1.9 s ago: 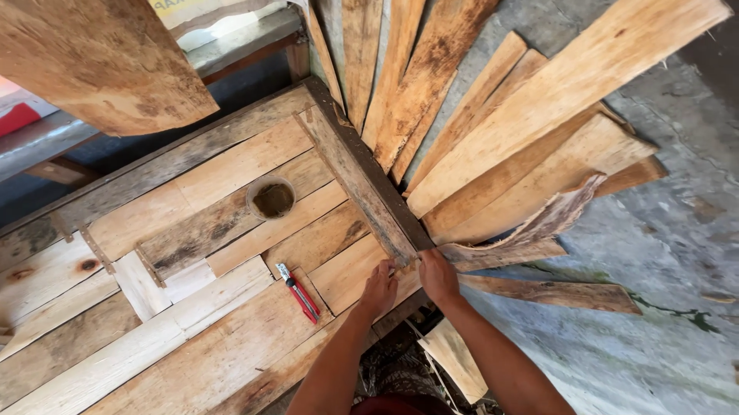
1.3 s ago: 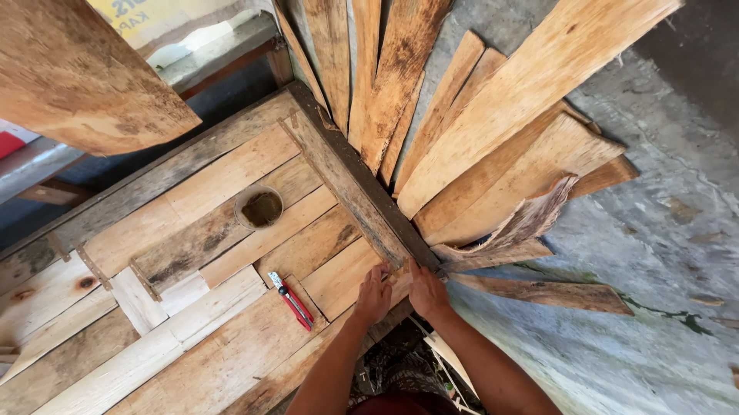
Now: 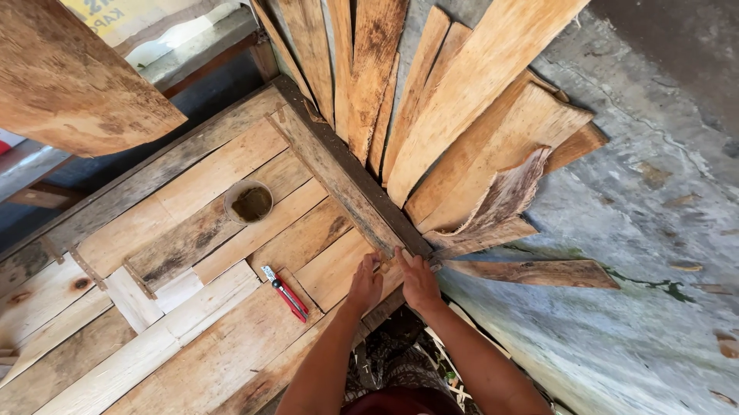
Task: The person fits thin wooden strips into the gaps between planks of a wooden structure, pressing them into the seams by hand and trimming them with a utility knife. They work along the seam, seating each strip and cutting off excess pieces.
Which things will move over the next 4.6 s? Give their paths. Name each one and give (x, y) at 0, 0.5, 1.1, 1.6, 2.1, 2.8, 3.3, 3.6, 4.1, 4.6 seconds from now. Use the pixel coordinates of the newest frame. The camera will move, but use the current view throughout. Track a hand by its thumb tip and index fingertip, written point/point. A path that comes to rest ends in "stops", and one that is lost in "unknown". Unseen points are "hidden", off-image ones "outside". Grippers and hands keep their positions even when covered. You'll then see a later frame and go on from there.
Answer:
thin brown tape strip: (386, 263) (381, 264) (377, 269) (378, 271) (379, 271) (379, 272) (371, 287) (366, 296) (350, 293) (359, 292)
left hand: (377, 274)/(377, 259) (367, 273)/(368, 262) (362, 279)/(363, 269) (362, 282)/(363, 273) (363, 282)/(364, 275) (364, 279)/(366, 277) (361, 296)/(364, 298) (359, 301)/(362, 301) (345, 291)/(344, 290) (359, 292)/(353, 292)
right hand: (412, 279)/(398, 246) (411, 285)/(397, 253) (408, 282)/(392, 255) (409, 281)/(403, 248) (409, 289)/(402, 257) (408, 286)/(401, 258) (384, 284)/(375, 278) (372, 298)/(370, 294) (370, 296)/(372, 295) (365, 290)/(366, 290)

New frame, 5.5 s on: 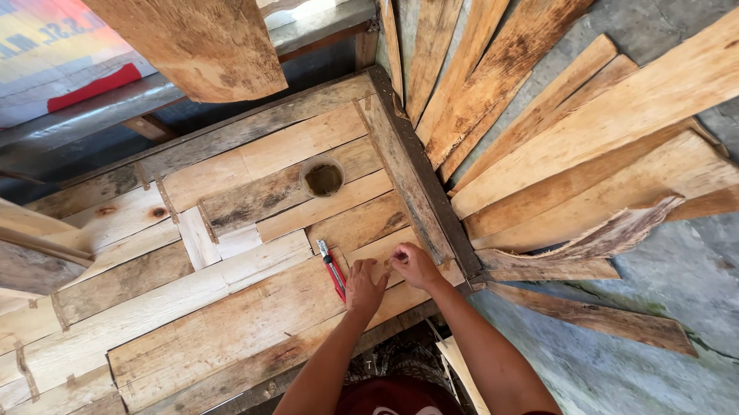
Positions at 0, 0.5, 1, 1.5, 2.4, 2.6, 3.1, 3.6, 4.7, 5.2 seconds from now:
thin brown tape strip: (389, 262) (384, 258) (341, 242) (325, 230) hidden hidden hidden hidden hidden (322, 148)
left hand: (388, 275)/(375, 262) (369, 270)/(360, 249) (344, 245)/(341, 237) (326, 230)/(327, 226) (319, 186)/(317, 172) (317, 165)/(308, 147) (317, 139)/(304, 118) (315, 141)/(305, 120) (319, 152)/(307, 121) (318, 151)/(307, 120)
right hand: (391, 260)/(395, 259) (387, 258)/(390, 256) (361, 221)/(370, 194) (340, 181)/(361, 150) (316, 139)/(318, 101) (320, 141)/(322, 104) (325, 135)/(330, 100) (332, 130)/(330, 94) (341, 124)/(344, 128) (328, 148)/(329, 151)

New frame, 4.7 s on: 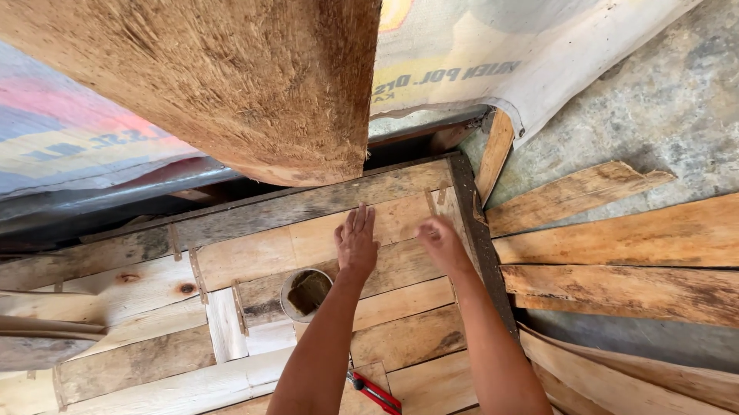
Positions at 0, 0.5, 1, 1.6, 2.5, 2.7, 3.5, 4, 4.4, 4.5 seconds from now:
thin brown tape strip: hidden (383, 244) (382, 243) (381, 244) (385, 242) (387, 241) (388, 250) (388, 258) (391, 263) (392, 264)
left hand: (377, 246)/(370, 208) (376, 244)/(370, 207) (375, 245)/(370, 208) (375, 244)/(369, 207) (377, 244)/(370, 206) (378, 243)/(371, 205) (385, 256)/(383, 255) (391, 271)/(386, 273) (394, 276)/(394, 278) (394, 276)/(396, 280)
right hand: (415, 231)/(416, 232) (391, 247)/(390, 248) (389, 244)/(389, 241) (386, 244)/(390, 243) (386, 240)/(402, 234) (388, 239)/(402, 234) (386, 248)/(403, 234) (385, 252)/(404, 237) stops

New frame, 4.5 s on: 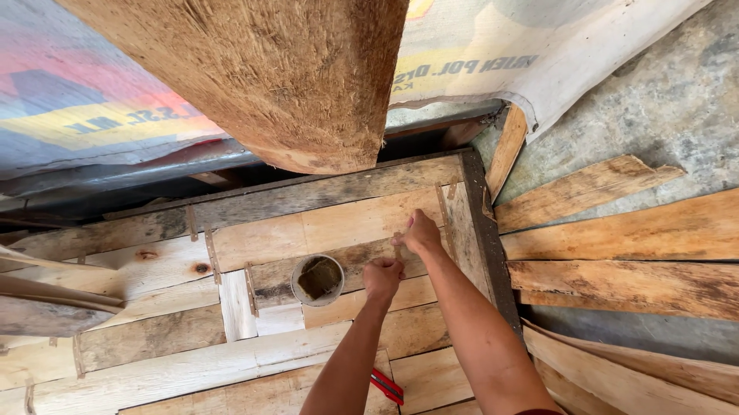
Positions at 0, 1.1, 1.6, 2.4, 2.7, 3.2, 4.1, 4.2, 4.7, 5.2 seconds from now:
clear plastic cup with brown sponge: (318, 279) (318, 279) (318, 274) (355, 369) (345, 386) stops
thin brown tape strip: (397, 251) (387, 290) (349, 323) (306, 330) (305, 324) (306, 325) (305, 329) (306, 329) (309, 340) (339, 375)
left hand: (399, 263)/(401, 267) (383, 289)/(383, 290) (345, 322)/(346, 318) (301, 330)/(301, 326) (300, 326)/(302, 325) (302, 329)/(305, 325) (299, 329)/(300, 328) (301, 329)/(301, 327) (304, 341)/(302, 338) (334, 377)/(330, 373)
right hand: (390, 242)/(410, 227) (395, 244)/(408, 229) (334, 272)/(340, 257) (376, 350)/(372, 342) (361, 347)/(361, 345) (371, 328)/(367, 305) (377, 315)/(377, 295) (377, 315)/(378, 295) (377, 331)/(380, 313) (343, 383)/(344, 369)

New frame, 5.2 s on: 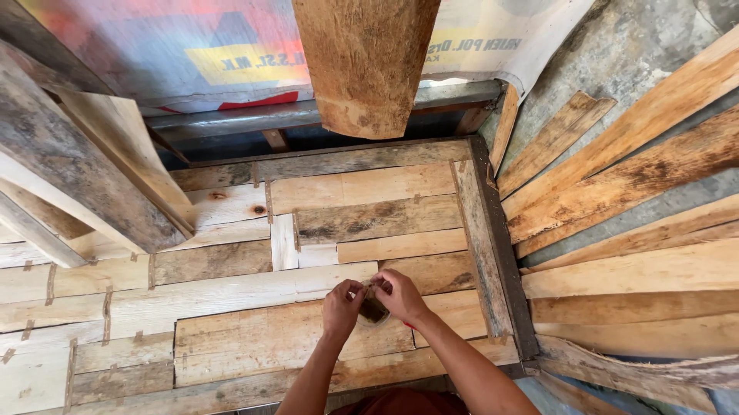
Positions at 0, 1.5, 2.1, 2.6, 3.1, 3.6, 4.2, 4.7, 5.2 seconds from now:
thin brown tape strip: (368, 286) (375, 300) (377, 296) (379, 300) (376, 299) (375, 301) (372, 297) (355, 243) (336, 214)
left hand: (363, 290)/(360, 288) (372, 303)/(370, 301) (374, 302)/(369, 300) (371, 306)/(365, 297) (374, 306)/(364, 296) (370, 308)/(363, 297) (364, 310)/(362, 297) (350, 240)/(350, 241) (339, 211)/(341, 213)
right hand: (372, 287)/(373, 279) (383, 300)/(385, 296) (382, 297)/(383, 288) (379, 300)/(391, 284) (375, 301)/(390, 285) (370, 305)/(388, 286) (376, 294)/(392, 283) (378, 239)/(382, 241) (357, 178)/(357, 161)

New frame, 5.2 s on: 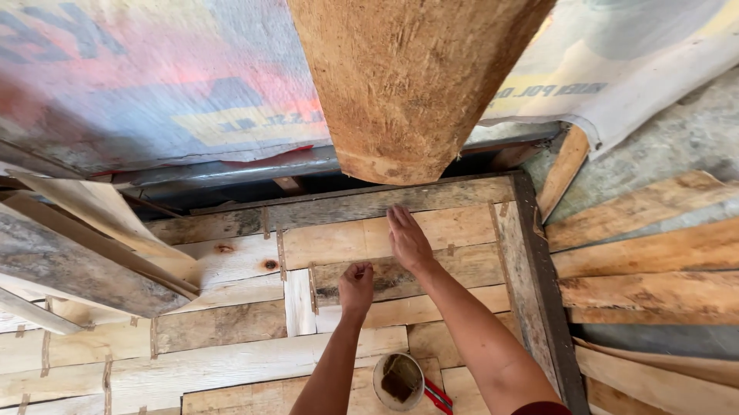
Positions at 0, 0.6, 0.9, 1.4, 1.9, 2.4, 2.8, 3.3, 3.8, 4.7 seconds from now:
thin brown tape strip: (365, 269) (347, 239) (345, 228) stops
left hand: (369, 266)/(371, 267) (342, 240)/(342, 240) (338, 227)/(339, 235) (345, 221)/(343, 236) (345, 223)/(344, 236) (344, 227)/(344, 235) (344, 227)/(344, 236) (344, 229)/(344, 239) (348, 231)/(345, 235) (356, 250)/(354, 246)
right hand: (391, 228)/(391, 208) (358, 219)/(351, 212) (354, 225)/(350, 212) (341, 219)/(354, 219) (341, 218)/(354, 217) (341, 218)/(355, 216) (339, 222)/(355, 217) stops

